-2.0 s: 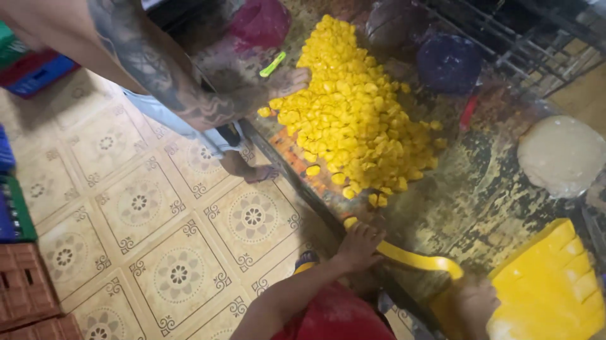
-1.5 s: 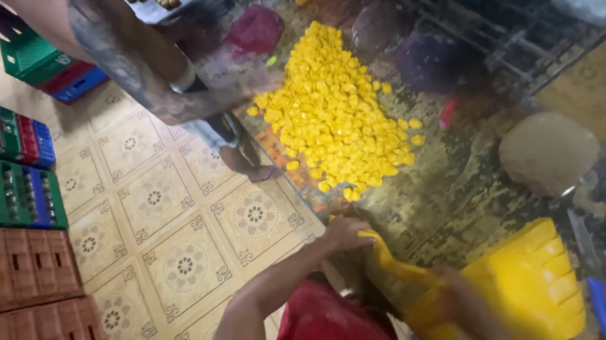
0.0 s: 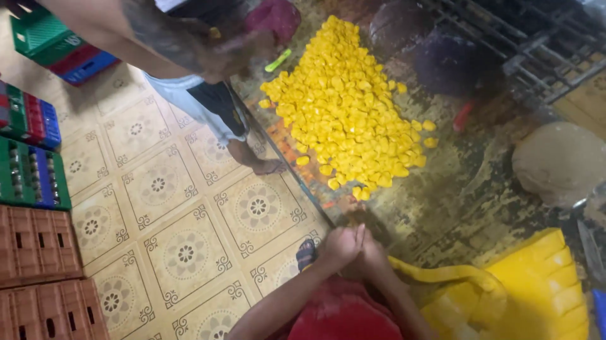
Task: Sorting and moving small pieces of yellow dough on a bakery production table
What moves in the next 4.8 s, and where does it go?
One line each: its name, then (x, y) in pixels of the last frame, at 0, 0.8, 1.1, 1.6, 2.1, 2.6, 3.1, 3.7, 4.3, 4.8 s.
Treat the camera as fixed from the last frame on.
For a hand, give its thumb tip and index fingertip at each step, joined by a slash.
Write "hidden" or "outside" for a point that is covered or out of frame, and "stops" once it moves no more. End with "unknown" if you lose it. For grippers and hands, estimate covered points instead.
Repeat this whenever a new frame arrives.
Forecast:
yellow dough strip: (445, 274) (446, 274) (447, 273) (453, 274) (452, 272) (457, 277) (450, 272) (455, 271) (460, 275) (454, 273)
left hand: (362, 229)/(355, 242) (375, 233)/(379, 223) (370, 227)/(364, 235) (385, 221)/(383, 203) (382, 227)/(373, 235) (388, 240)/(389, 228) (384, 226)/(377, 232) (388, 235)/(380, 245) (391, 253)/(400, 244) (391, 210)/(383, 203)
right hand: (349, 245)/(356, 230) (363, 234)/(371, 223) (356, 243)/(360, 237) (374, 230)/(385, 222) (363, 253)/(367, 252) (367, 251)/(381, 233) (367, 263)/(366, 259) (371, 254)/(377, 246) (384, 250)/(390, 241) (378, 254)/(381, 249)

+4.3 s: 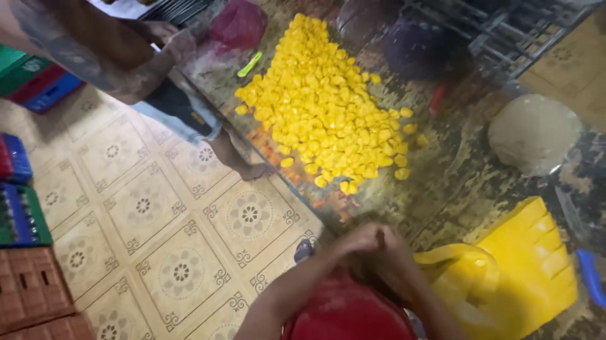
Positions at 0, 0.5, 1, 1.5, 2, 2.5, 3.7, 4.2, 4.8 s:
yellow dough strip: (450, 251) (444, 250) (448, 251) (449, 264) (439, 249) (440, 265) (439, 269) (433, 262) (436, 269)
left hand: (382, 239)/(389, 229) (377, 197)/(369, 191) (386, 222)/(378, 231) (387, 234)/(385, 229) (380, 195)/(371, 197) (383, 231)/(377, 236) (380, 215)/(377, 201) (377, 202)/(368, 211) (382, 222)/(375, 228)
right hand: (375, 238)/(380, 228) (370, 243)/(373, 237) (369, 252)/(377, 243) (373, 233)/(371, 232) (362, 245)/(363, 241) (367, 245)/(374, 234) (378, 229)/(382, 223) (368, 245)/(369, 233) (368, 242)/(371, 239)

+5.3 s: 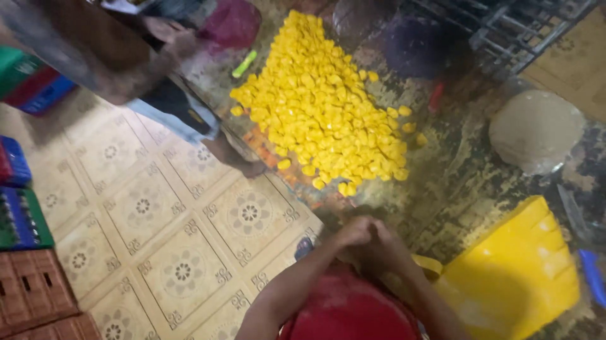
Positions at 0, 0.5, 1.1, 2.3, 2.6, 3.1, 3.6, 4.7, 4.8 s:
yellow dough strip: (428, 263) (423, 255) (419, 258) (393, 223) (387, 224) (376, 227) hidden (364, 237) (397, 218)
left hand: (378, 231)/(380, 227) (381, 195)/(374, 193) (380, 215)/(375, 223) (387, 213)/(385, 200) (379, 225)/(374, 232) (379, 191)/(369, 176) (380, 223)/(373, 232) (378, 193)/(370, 188) (379, 201)/(374, 186)
right hand: (363, 237)/(363, 229) (375, 238)/(378, 234) (368, 230)/(371, 228) (379, 231)/(389, 215) (366, 245)/(376, 232) (370, 234)/(376, 229) (366, 252)/(368, 241) (366, 242)/(368, 234) (372, 234)/(375, 226)

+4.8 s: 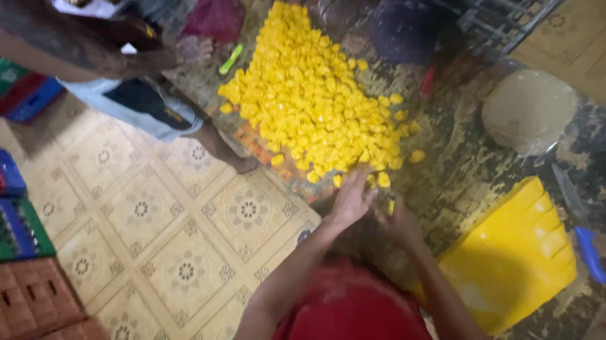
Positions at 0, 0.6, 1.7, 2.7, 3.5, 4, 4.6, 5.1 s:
yellow dough strip: (391, 207) (376, 231) (363, 254) hidden hidden hidden hidden hidden
pile of yellow dough pieces: (308, 98) (308, 98) (308, 98) (302, 85) (309, 75) (308, 87) (310, 103) (310, 103)
left hand: (372, 191)/(367, 176) (377, 209)/(371, 218) (380, 196)/(371, 199) (379, 158)/(382, 131) (356, 68)/(349, 59) (384, 87)/(380, 60) (434, 230)/(431, 225) (488, 247)/(478, 241)
right hand: (367, 224)/(369, 216) (364, 238)/(367, 231) (364, 251)/(365, 254) (381, 177)/(389, 166) (378, 85)/(395, 69) (396, 133)/(411, 121) (456, 248)/(467, 242) (558, 246)/(559, 237)

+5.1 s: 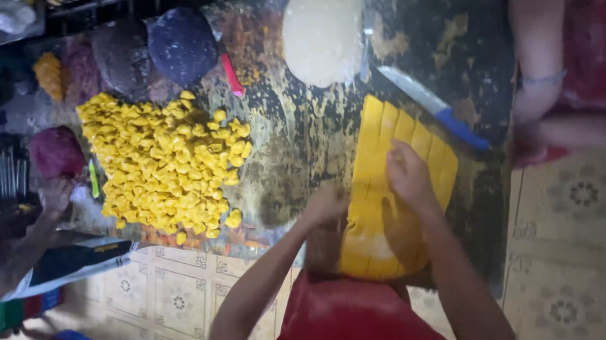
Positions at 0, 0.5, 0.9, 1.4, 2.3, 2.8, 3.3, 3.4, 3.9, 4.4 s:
yellow dough strip: (365, 179) (364, 170) (309, 228) (281, 237) (311, 223) (295, 235) (304, 227) (306, 225) (298, 231) (307, 223)
left hand: (349, 199)/(344, 195) (370, 134)/(364, 120) (282, 248)/(283, 238) (246, 278)/(228, 257) (273, 277)/(258, 259) (253, 273)/(235, 255) (247, 268)/(259, 269) (247, 266)/(260, 271) (241, 245)/(252, 248) (256, 237)/(253, 237)
right hand: (393, 161)/(395, 147) (379, 137)/(383, 117) (333, 217)/(327, 207) (331, 233)/(340, 225) (297, 246)/(299, 237) (268, 264)/(267, 250) (251, 294)/(241, 273) (248, 284)/(248, 269) (252, 282)/(256, 273) (255, 243)/(247, 222)

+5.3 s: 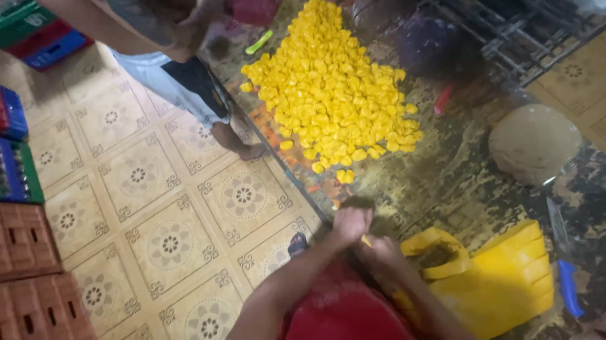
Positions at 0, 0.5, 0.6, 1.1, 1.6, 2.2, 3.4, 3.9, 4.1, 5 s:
yellow dough strip: (436, 236) (432, 233) (435, 232) (436, 233) (437, 236) (438, 238) (442, 245) stops
left hand: (370, 209)/(363, 217) (359, 224)/(357, 218) (360, 216)/(354, 221) (368, 189)/(360, 187) (365, 215)/(358, 223) (367, 223)/(368, 211) (370, 212)/(364, 219) (371, 228)/(369, 222) (371, 215)/(365, 224) (370, 206)/(364, 213)
right hand: (361, 251)/(364, 246) (352, 231)/(355, 215) (349, 230)/(352, 215) (357, 230)/(359, 225) (353, 232)/(354, 228) (360, 229)/(368, 213) (357, 241)/(363, 236) (364, 227)/(369, 219) (358, 238)/(362, 233) (360, 234)/(362, 231)

